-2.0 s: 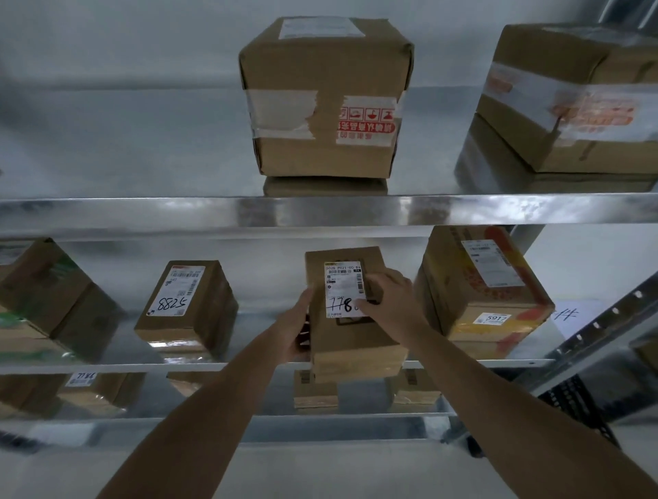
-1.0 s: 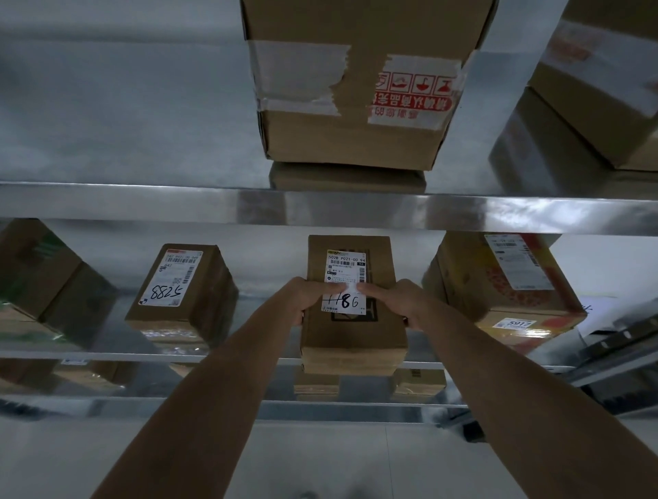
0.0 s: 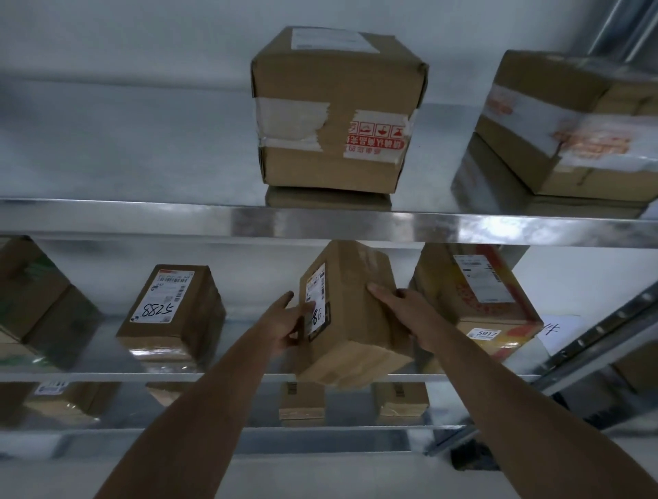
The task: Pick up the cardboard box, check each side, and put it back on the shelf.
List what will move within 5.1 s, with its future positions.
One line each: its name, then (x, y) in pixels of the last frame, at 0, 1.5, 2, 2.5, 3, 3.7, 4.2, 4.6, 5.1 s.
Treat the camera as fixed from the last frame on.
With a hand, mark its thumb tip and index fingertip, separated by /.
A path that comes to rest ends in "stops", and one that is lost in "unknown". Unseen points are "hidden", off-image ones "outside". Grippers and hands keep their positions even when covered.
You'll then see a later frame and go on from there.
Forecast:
cardboard box labeled 7786: (352, 314) (339, 322) (341, 318) (338, 318) (342, 323) (342, 324) (346, 309) (341, 329) (337, 330)
left hand: (316, 306)/(300, 296) (341, 291)/(321, 303) (318, 288)/(303, 296) (328, 290)/(311, 309) (340, 311)/(325, 319) (337, 308)/(320, 319) (312, 295)/(308, 303) (315, 276)/(329, 300) (340, 310)/(326, 315)
right hand: (366, 285)/(378, 296) (341, 289)/(349, 303) (362, 289)/(382, 304) (345, 302)/(364, 297) (343, 306)/(352, 318) (347, 306)/(353, 317) (375, 283)/(370, 306) (352, 298)/(360, 306) (341, 305)/(347, 314)

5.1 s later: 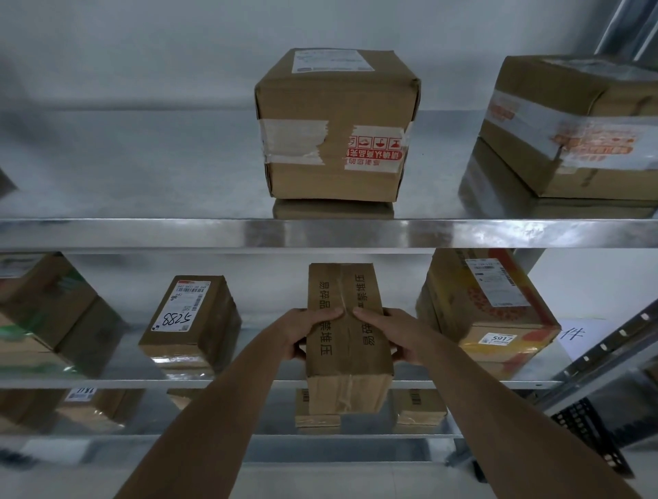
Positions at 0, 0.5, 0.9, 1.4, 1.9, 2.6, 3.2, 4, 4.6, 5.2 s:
cardboard box labeled 7786: (347, 336) (347, 337) (349, 337) (348, 318) (349, 317) (345, 328) (346, 328) (346, 327) (341, 314) (344, 307)
left hand: (350, 317)/(337, 322) (345, 320)/(335, 322) (348, 312)/(337, 320) (350, 298)/(340, 294) (307, 255)/(324, 283) (343, 306)/(332, 296) (344, 311)/(333, 296) (336, 283)/(334, 292) (292, 297)/(324, 326) (311, 271)/(323, 281)
right hand: (351, 312)/(358, 321) (351, 315)/(357, 319) (350, 308)/(356, 318) (351, 289)/(361, 293) (369, 264)/(365, 288) (342, 310)/(357, 287) (346, 311)/(354, 293) (354, 286)/(356, 297) (378, 301)/(362, 319) (389, 264)/(363, 287)

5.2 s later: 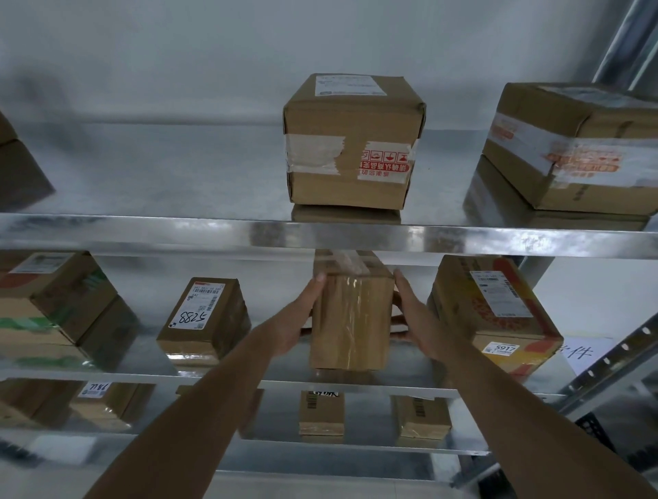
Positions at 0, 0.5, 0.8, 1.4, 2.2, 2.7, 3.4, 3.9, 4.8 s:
cardboard box labeled 7786: (352, 310) (357, 313) (355, 313) (357, 312) (346, 323) (340, 329) (352, 314) (351, 314) (344, 318)
left hand: (322, 274)/(332, 285) (343, 295)/(337, 307) (343, 295)/(335, 305) (337, 272)/(338, 302) (343, 320)/(326, 288) (334, 328)/(317, 307) (320, 311)/(308, 325) (315, 293)/(328, 291) (332, 333)/(307, 327)
right hand: (395, 270)/(370, 292) (365, 295)/(371, 306) (363, 289)/(370, 300) (365, 285)/(371, 300) (391, 305)/(381, 324) (374, 336)/(370, 342) (397, 336)/(383, 340) (369, 292)/(366, 314) (379, 309)/(369, 329)

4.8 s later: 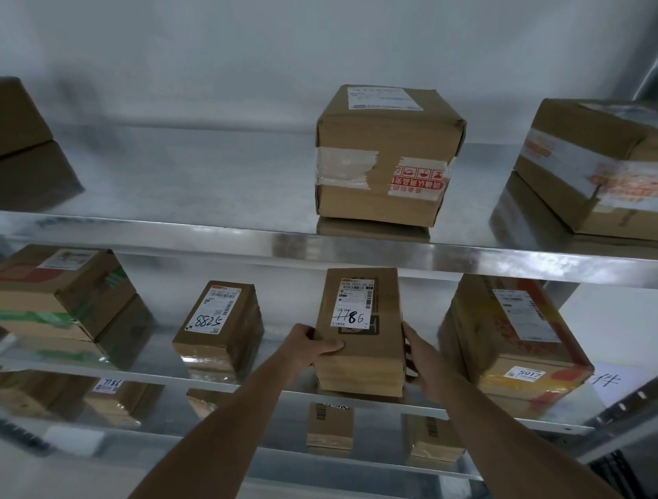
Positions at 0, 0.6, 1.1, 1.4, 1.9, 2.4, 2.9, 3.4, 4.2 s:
cardboard box labeled 7786: (360, 330) (367, 331) (367, 322) (368, 323) (374, 323) stops
small cardboard box labeled 8825: (217, 325) (217, 325) (217, 325) (217, 325) (217, 325) (215, 322) (206, 318) (209, 320) (191, 316)
left hand: (349, 347)/(322, 337) (335, 331)/(338, 324) (336, 322)/(339, 317) (335, 317)/(322, 311) (178, 293)/(176, 288) (197, 328)/(205, 338) (181, 346)/(199, 333) (178, 349)/(194, 339) (160, 346)/(175, 335)
right hand: (398, 324)/(386, 344) (393, 329)/(399, 330) (394, 320)/(392, 326) (391, 318)/(400, 322) (300, 293)/(321, 278) (215, 326)/(223, 337) (196, 352)/(219, 336) (195, 353)/(226, 338) (185, 348)/(215, 335)

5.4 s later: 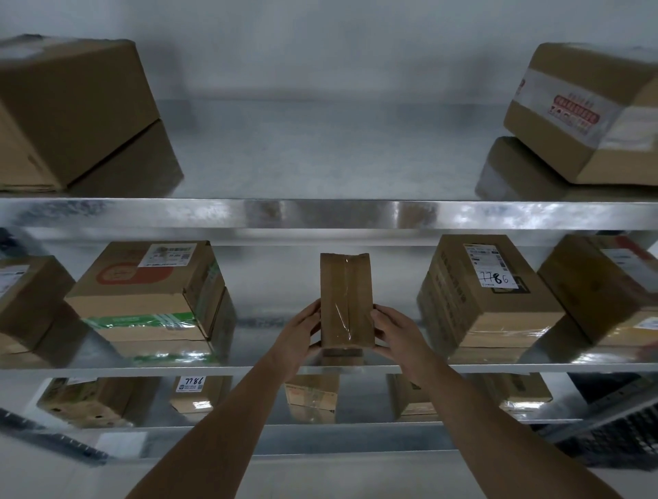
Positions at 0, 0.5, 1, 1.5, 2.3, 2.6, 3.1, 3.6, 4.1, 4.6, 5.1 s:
small cardboard box labeled 8825: (347, 300) (345, 300) (348, 301) (348, 299) (344, 298) (346, 296) (350, 299) (348, 300) (350, 297) (348, 286) (348, 286)
left hand: (319, 315)/(330, 304) (316, 314)/(326, 302) (357, 322)/(328, 303) (317, 299)/(322, 297) (320, 297)/(319, 293) (325, 296)/(309, 291) (317, 292)/(330, 291) (317, 293)/(327, 292) (312, 283)/(326, 291) (315, 285)/(324, 277) (315, 284)/(326, 275)
right hand: (373, 313)/(365, 311) (374, 312)/(365, 311) (355, 305)/(372, 301) (380, 303)/(371, 298) (381, 297)/(368, 299) (362, 293)/(378, 292) (379, 295)/(369, 290) (378, 295)/(368, 289) (381, 292)/(369, 293) (377, 290)/(366, 286) (376, 290)/(367, 287)

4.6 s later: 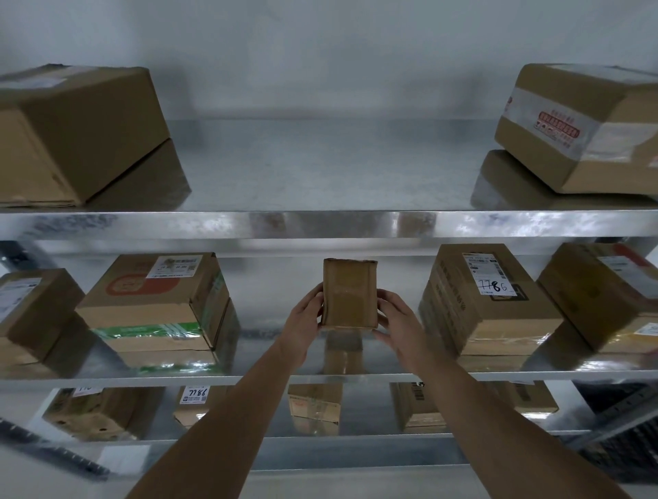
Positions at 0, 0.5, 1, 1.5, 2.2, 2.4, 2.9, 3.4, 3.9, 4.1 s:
small cardboard box labeled 8825: (350, 294) (349, 294) (350, 306) (346, 306) (348, 303) (348, 304) (348, 305) (348, 312) (346, 320) (346, 319)
left hand: (317, 294)/(326, 286) (317, 292)/(328, 283) (311, 294)/(326, 295) (315, 286)/(334, 296) (317, 284)/(336, 295) (316, 286)/(334, 297) (317, 312)/(326, 312) (338, 305)/(337, 319) (344, 308)/(333, 319) (344, 311)/(333, 320)
right hand: (377, 298)/(367, 294) (376, 298)/(368, 294) (378, 296)/(367, 295) (374, 295)/(360, 295) (376, 295)/(363, 294) (375, 294)/(362, 294) (363, 299)/(366, 283) (356, 315)/(366, 297) (348, 313)/(359, 324) (349, 316)/(359, 325)

